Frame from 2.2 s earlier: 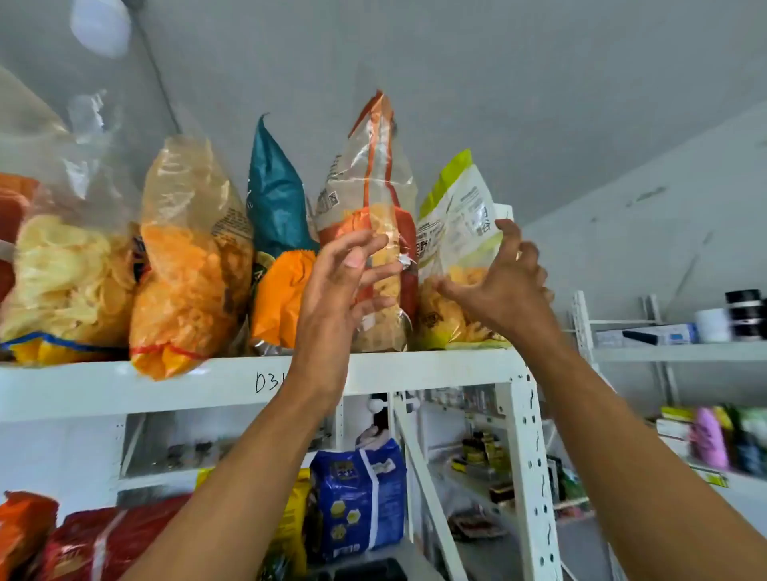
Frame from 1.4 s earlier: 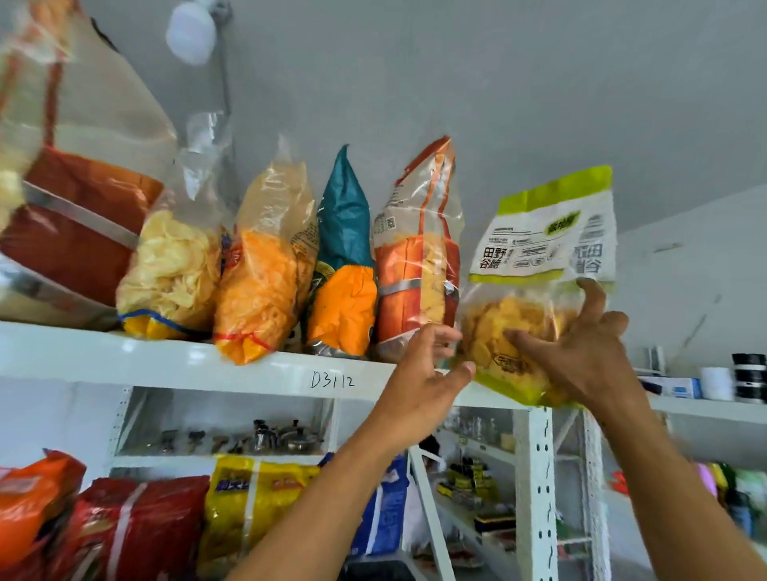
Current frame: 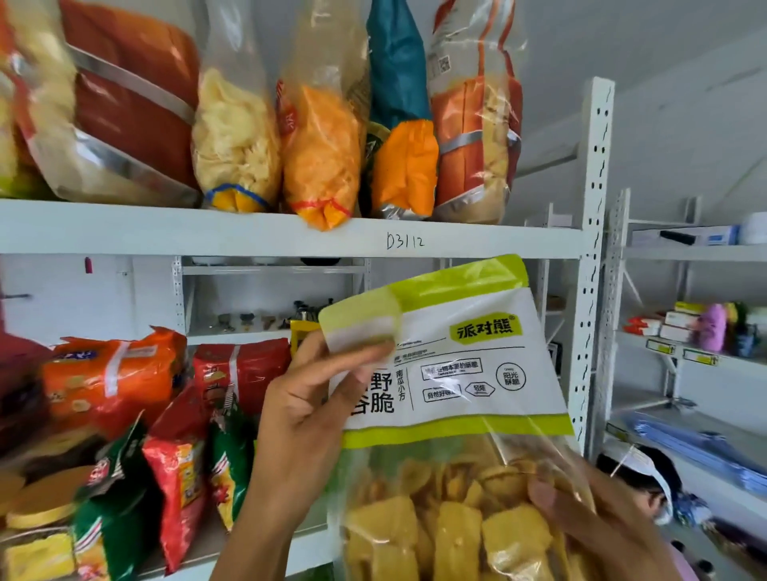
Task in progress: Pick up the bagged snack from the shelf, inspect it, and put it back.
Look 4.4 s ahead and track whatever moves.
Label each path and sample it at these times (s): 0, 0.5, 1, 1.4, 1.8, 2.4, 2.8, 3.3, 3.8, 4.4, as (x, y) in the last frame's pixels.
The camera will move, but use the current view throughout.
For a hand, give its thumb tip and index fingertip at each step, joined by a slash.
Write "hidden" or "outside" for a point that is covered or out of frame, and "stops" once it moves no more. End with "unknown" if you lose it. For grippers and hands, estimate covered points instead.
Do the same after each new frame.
green and white bag of square crisps: (453, 431) (435, 450) (477, 421) (510, 366) (509, 318) (508, 376) (579, 374) (744, 189) (596, 133) (529, 148)
left hand: (372, 362)/(384, 335) (411, 346)/(374, 343) (387, 352)/(403, 333) (423, 442)/(414, 382) (523, 429)/(437, 347) (446, 418)/(442, 371) (522, 415)/(482, 337) (606, 256)/(575, 164) (528, 191)/(533, 161) (509, 177)/(504, 186)

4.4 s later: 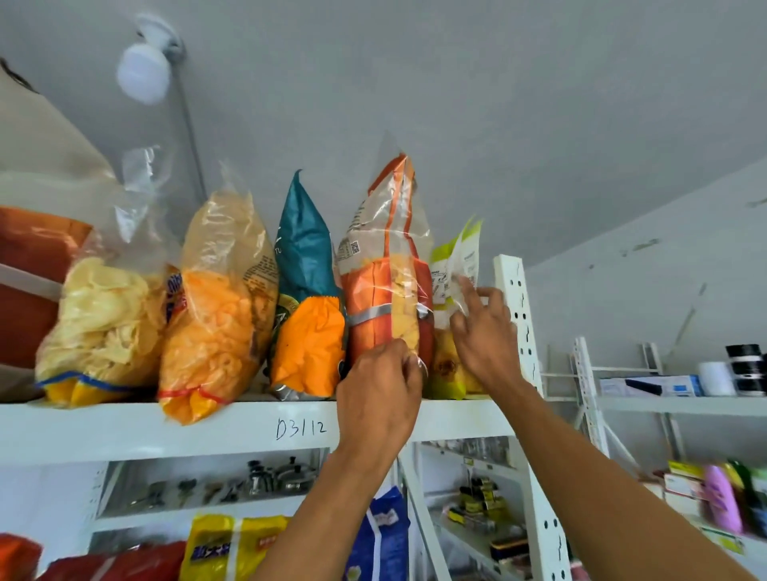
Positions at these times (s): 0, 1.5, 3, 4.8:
green and white bag of square crisps: (452, 314) hidden (404, 307) (404, 307)
large orange barrel-print snack bag: (387, 270) (486, 335) (515, 404) (580, 453)
left hand: (415, 351)/(411, 361) (405, 458)/(410, 356) (466, 449)/(403, 340) (600, 434)/(571, 486)
right hand: (456, 311)/(460, 277) (572, 412)/(572, 338) (566, 405)/(581, 343) (655, 392)/(599, 419)

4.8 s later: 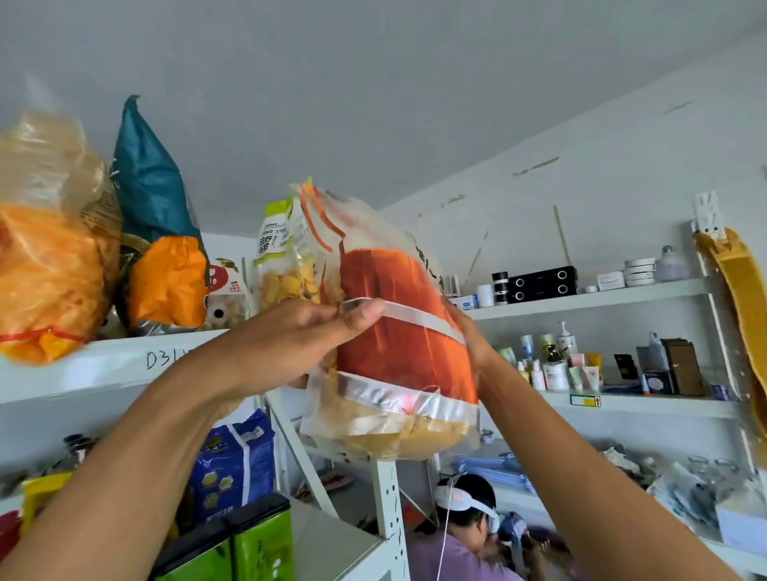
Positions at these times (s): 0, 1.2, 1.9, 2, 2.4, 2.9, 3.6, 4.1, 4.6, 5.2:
large orange barrel-print snack bag: (386, 329) (183, 182) outside stops
teal and orange potting soil bag: (159, 222) (159, 222) (145, 217) (145, 215) (205, 195) (207, 472) (143, 399) outside outside outside
left hand: (382, 302)/(378, 344) (170, 282)/(175, 244) (98, 277)/(114, 241) (86, 270)/(100, 241) (129, 289)/(115, 242) outside/(202, 460) outside/(131, 423) outside/(39, 435) outside outside
right hand: (432, 296)/(405, 318) (238, 217)/(288, 172) (116, 263)/(188, 214) (127, 263)/(189, 206) (213, 256)/(301, 182) (261, 514)/(320, 414) (138, 469)/(215, 417) (50, 467)/(153, 401) (52, 524)/(170, 325) outside/(87, 350)

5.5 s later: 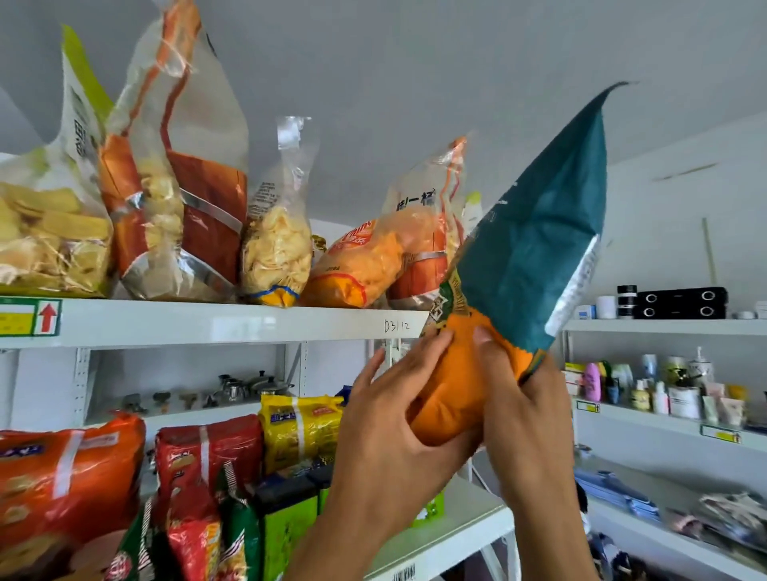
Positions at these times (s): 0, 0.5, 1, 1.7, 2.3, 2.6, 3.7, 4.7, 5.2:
teal and orange potting soil bag: (515, 281) (443, 326) (456, 327) (521, 244) (418, 205) (387, 233) (416, 223) stops
clear bag of orange chip sticks: (360, 264) (360, 264) (360, 264) (396, 247) (355, 163) (355, 171) (414, 232) (432, 270) (462, 259)
left hand: (484, 419)/(450, 331) (413, 394)/(393, 332) (421, 335)/(398, 296) (396, 291)/(365, 243) (364, 202)/(318, 194) (368, 205)/(313, 194) (431, 275)/(388, 241) (394, 271)/(354, 238) (420, 324)/(431, 254)
right hand: (484, 328)/(483, 332) (492, 325)/(484, 334) (445, 387)/(471, 330) (513, 279)/(545, 238) (410, 230)/(438, 193) (383, 250)/(414, 224) (422, 254)/(436, 205) (486, 259)/(533, 225) (445, 276)/(514, 208)

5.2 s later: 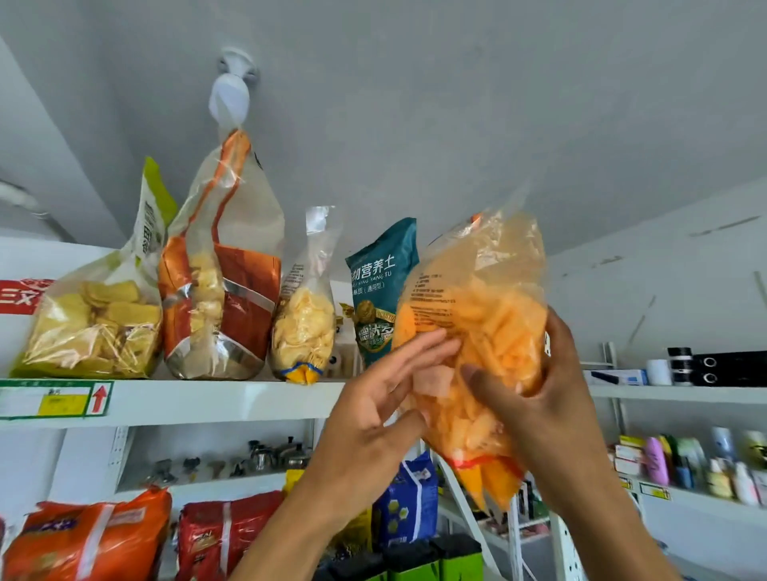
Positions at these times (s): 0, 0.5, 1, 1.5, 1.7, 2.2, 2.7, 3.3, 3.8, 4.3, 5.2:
clear bag of orange chip sticks: (476, 347) (456, 339) (426, 285) (376, 307) (373, 314) (369, 313) (336, 326) stops
clear bag of pale potato chips: (304, 311) (304, 311) (314, 297) (317, 308) (316, 311) (325, 304) (365, 321) (409, 379) (403, 463) (403, 531) outside
left hand: (438, 412)/(445, 341) (411, 372)/(366, 305) (337, 332)/(341, 303) (331, 274)/(305, 276) (318, 276)/(305, 278) (323, 253)/(319, 264) (386, 293)/(376, 304) (356, 338)/(308, 300) (325, 442)/(322, 419) (322, 465)/(314, 424) (372, 577)/outside
right hand: (459, 365)/(525, 295) (487, 355)/(514, 301) (432, 287)/(476, 247) (379, 305)/(417, 277) (371, 319)/(410, 287) (365, 309)/(396, 283) (331, 348)/(384, 286) (474, 351)/(462, 329) (449, 417)/(437, 400) (463, 436)/(433, 444) outside/(423, 517)

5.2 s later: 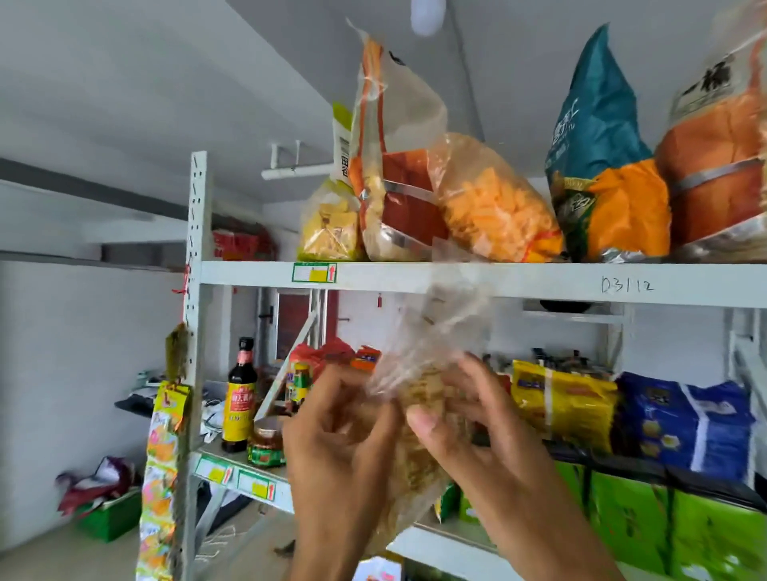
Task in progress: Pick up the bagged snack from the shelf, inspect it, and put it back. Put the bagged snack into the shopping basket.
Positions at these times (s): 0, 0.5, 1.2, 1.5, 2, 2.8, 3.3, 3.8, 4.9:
clear bag of orange chip sticks: (494, 204) (494, 204) (494, 204) (494, 204) (494, 204) (494, 204) (494, 204) (494, 204) (477, 205)
clear bag of pale potato chips: (419, 401) (393, 482) outside outside outside outside hidden hidden hidden
left hand: (406, 390)/(386, 398) (343, 421)/(355, 400) outside outside outside outside (177, 568)/(170, 557) (257, 170)/(255, 162) (374, 149)/(354, 112)
right hand: (432, 430)/(435, 351) (446, 393)/(431, 377) (402, 577)/outside outside outside outside outside/(195, 564) (248, 126)/(259, 83) (461, 192)/(495, 128)

